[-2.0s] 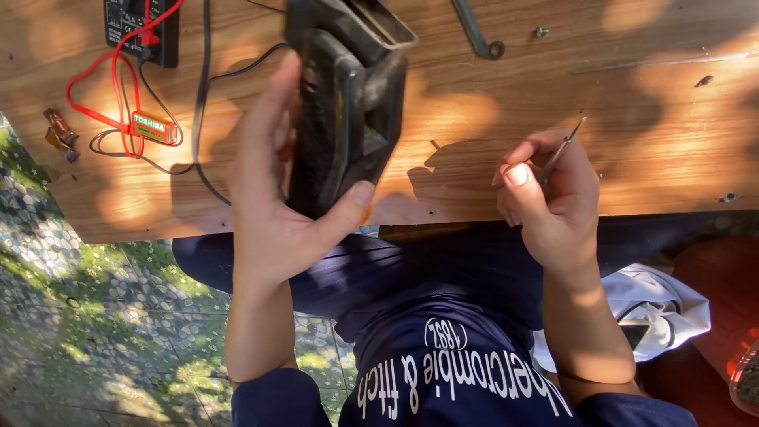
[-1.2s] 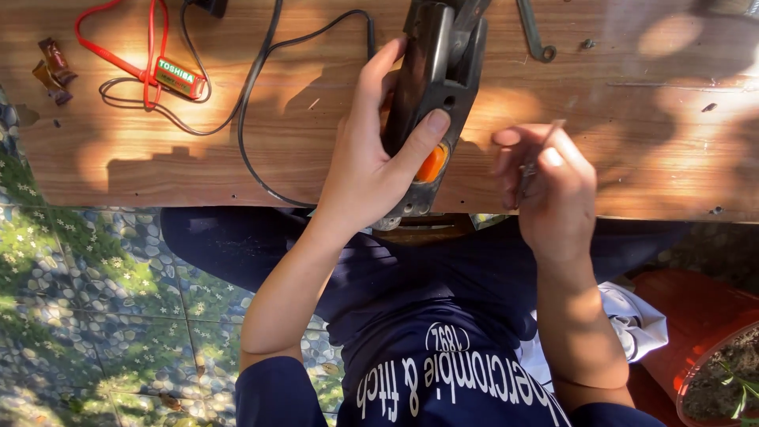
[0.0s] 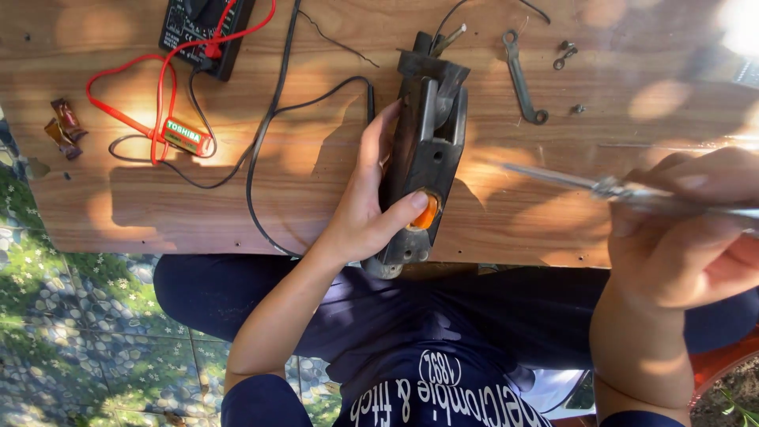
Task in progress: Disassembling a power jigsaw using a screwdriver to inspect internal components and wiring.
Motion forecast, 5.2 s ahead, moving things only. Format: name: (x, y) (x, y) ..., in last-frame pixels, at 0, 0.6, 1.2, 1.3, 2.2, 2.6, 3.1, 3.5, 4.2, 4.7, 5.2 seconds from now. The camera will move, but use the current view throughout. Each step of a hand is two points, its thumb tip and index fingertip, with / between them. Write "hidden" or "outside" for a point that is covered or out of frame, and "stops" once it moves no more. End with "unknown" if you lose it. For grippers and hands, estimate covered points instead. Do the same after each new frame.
clear-handled screwdriver: (617, 190) (517, 220) (524, 190) (523, 194) (508, 189) (514, 173) (511, 180) (488, 174) (484, 168) (486, 164) (518, 176)
right hand: (717, 221)/(691, 187) (522, 239)/(539, 227) (537, 231)/(644, 190) (533, 211)/(626, 212) (545, 206)/(554, 168) (565, 205)/(543, 134) (499, 215)/(540, 119) (539, 203)/(528, 151) (555, 165)/(567, 187) (554, 154)/(566, 179) (546, 166)/(548, 170)

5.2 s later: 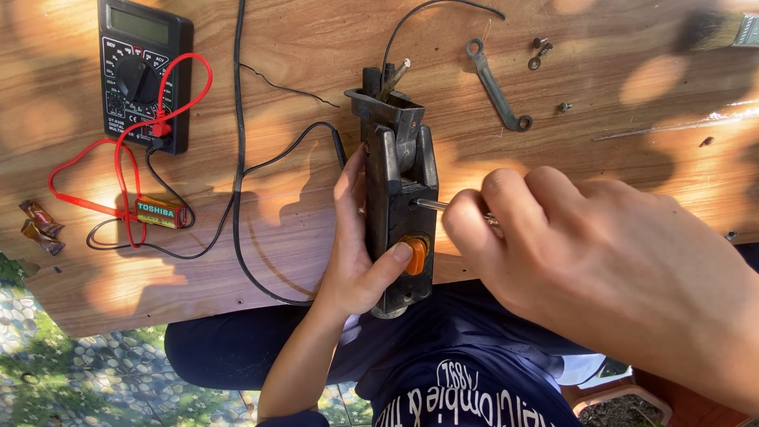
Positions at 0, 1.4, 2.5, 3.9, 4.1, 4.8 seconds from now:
black power tool body: (393, 192) (393, 188) (381, 182) (372, 169) stops
clear-handled screwdriver: (489, 221) (504, 233) (481, 240) (474, 224) (490, 234) (489, 236)
black forked cover with orange knob: (414, 208) (413, 207) (401, 211) (385, 154) stops
left hand: (406, 250)/(362, 152) (408, 247)/(368, 151) (410, 247)/(363, 191) (484, 231)/(485, 207) (475, 229)/(476, 201) (480, 239)/(484, 220)
right hand: (516, 204)/(517, 213) (526, 261)/(562, 228) (490, 266)/(511, 240) (513, 266)/(560, 249) (513, 279)/(581, 217) (521, 281)/(593, 245)

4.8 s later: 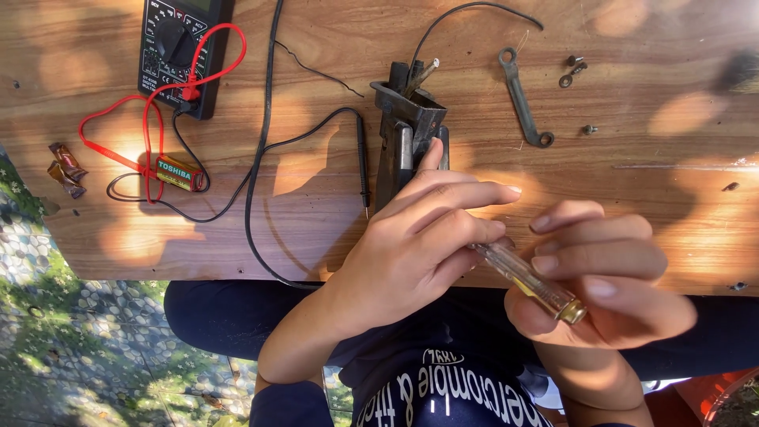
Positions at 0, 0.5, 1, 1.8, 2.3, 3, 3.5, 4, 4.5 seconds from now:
black power tool body: (395, 168) (394, 171) (386, 172) (384, 177) (383, 178) (381, 181) (384, 181) (382, 185) (396, 172)
clear-handled screwdriver: (498, 257) (498, 258) (495, 259) (501, 250) (497, 261) (484, 265) (484, 272) (484, 269) (501, 265)
left hand: (489, 257)/(495, 240) (491, 260)/(493, 237) (486, 257)/(505, 231) (482, 251)/(505, 219) (477, 254)/(501, 223) (480, 261)/(470, 242) (482, 266)/(475, 251) (481, 265)/(470, 251) (490, 260)/(510, 219)
right hand: (523, 308)/(602, 285) (554, 330)/(561, 311) (530, 322)/(594, 303) (570, 304)/(583, 264) (544, 300)/(562, 275) (525, 354)/(556, 288) (520, 352)/(546, 326) (531, 356)/(564, 312) (535, 339)/(552, 279)

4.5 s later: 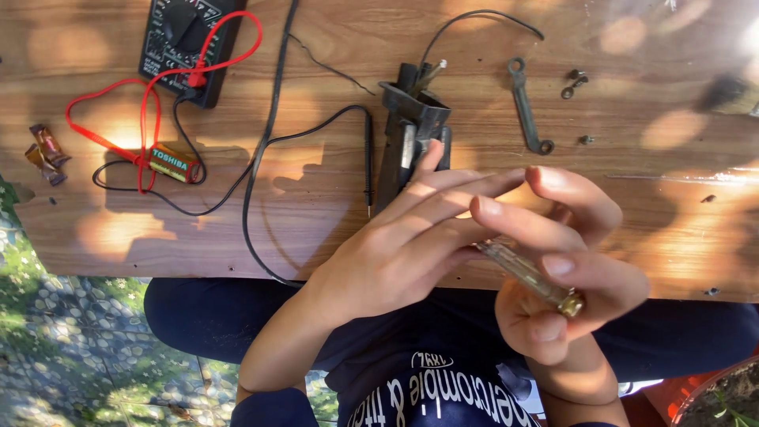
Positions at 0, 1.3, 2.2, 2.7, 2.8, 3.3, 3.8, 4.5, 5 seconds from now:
black power tool body: (398, 166) (397, 163) (403, 209) (340, 166) (357, 163) (293, 200) (301, 216) (328, 201) (321, 190)
clear-handled screwdriver: (504, 256) (485, 263) (454, 271) (454, 284) (463, 286) (511, 268) (572, 228) (672, 164) (416, 229)
black forked cover with orange knob: (410, 157) (417, 160) (441, 215) (399, 208) (389, 207) (338, 198) (323, 217) (354, 215) (365, 198)
left hand: (488, 255)/(511, 213) (476, 265)/(475, 244) (413, 256)/(377, 192) (382, 225)/(305, 186) (380, 221)/(309, 186) (342, 249)/(307, 194) (313, 265)/(299, 171) (333, 260)/(325, 155) (349, 248)/(301, 171)
right hand: (543, 324)/(557, 267) (528, 345)/(562, 312) (419, 272)/(423, 211) (417, 282)/(412, 222) (427, 281)/(423, 226) (465, 236)/(473, 191) (379, 40)/(371, 23) (635, 101)/(653, 85) (364, 243)/(372, 192)

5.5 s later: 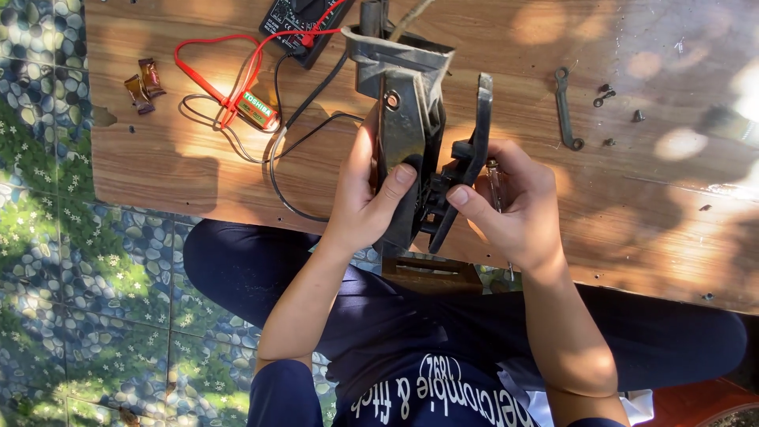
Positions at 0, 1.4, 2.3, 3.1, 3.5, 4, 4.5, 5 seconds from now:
black power tool body: (403, 130) (395, 144) (406, 148) (406, 137) (399, 134) (399, 135) (399, 128) (405, 105)
clear-handled screwdriver: (496, 199) (518, 266) (508, 218) (517, 211) (517, 180) (521, 189) (509, 189) (505, 211)
black forked cover with orange knob: (466, 166) (501, 181) (500, 161) (488, 152) (475, 148) (470, 152) (464, 146) (464, 147)
left hand: (413, 166)/(399, 100) (400, 180)/(382, 106) (431, 180)/(401, 114) (435, 161)/(403, 98) (423, 144)/(406, 131) (401, 141)/(375, 101) (408, 146)/(379, 99) (500, 214)/(470, 133)
right hand: (448, 187)/(455, 155) (505, 198)/(494, 157) (519, 173)/(490, 135) (508, 154)/(479, 150) (488, 151)/(481, 143) (487, 174)/(484, 156) (468, 185)/(475, 170) (465, 199)/(478, 188)

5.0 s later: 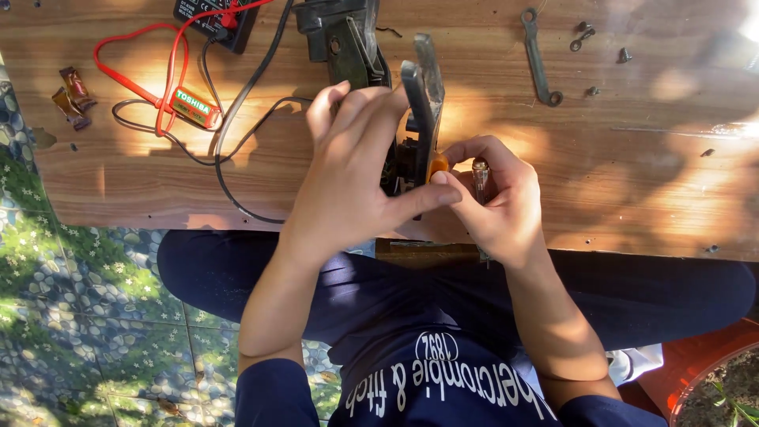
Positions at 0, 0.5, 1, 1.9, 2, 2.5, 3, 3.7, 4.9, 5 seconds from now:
clear-handled screwdriver: (480, 190) (481, 190) (478, 197) (490, 199) (489, 200) (493, 207) (486, 227) (476, 257) hidden hidden
black forked cover with orange knob: (423, 125) (419, 154) (423, 163) (459, 158) (461, 161) (463, 164) (471, 175) (471, 181) (429, 157) (422, 155)
left hand: (465, 199)/(423, 110) (435, 194)/(437, 130) (434, 199)/(447, 131) (448, 204)/(454, 99) (441, 207)/(448, 99) (445, 213)/(437, 115) (446, 209)/(448, 119) (453, 216)/(454, 126) (420, 212)/(414, 108) (417, 214)/(415, 111)
right hand: (436, 181)/(449, 166) (441, 178)/(451, 166) (443, 183)/(454, 170) (463, 187)/(466, 169) (469, 191)/(467, 166) (472, 194)/(473, 178) (470, 189)/(458, 204) (464, 180)/(466, 212) (454, 173)/(452, 174) (446, 179)/(443, 174)

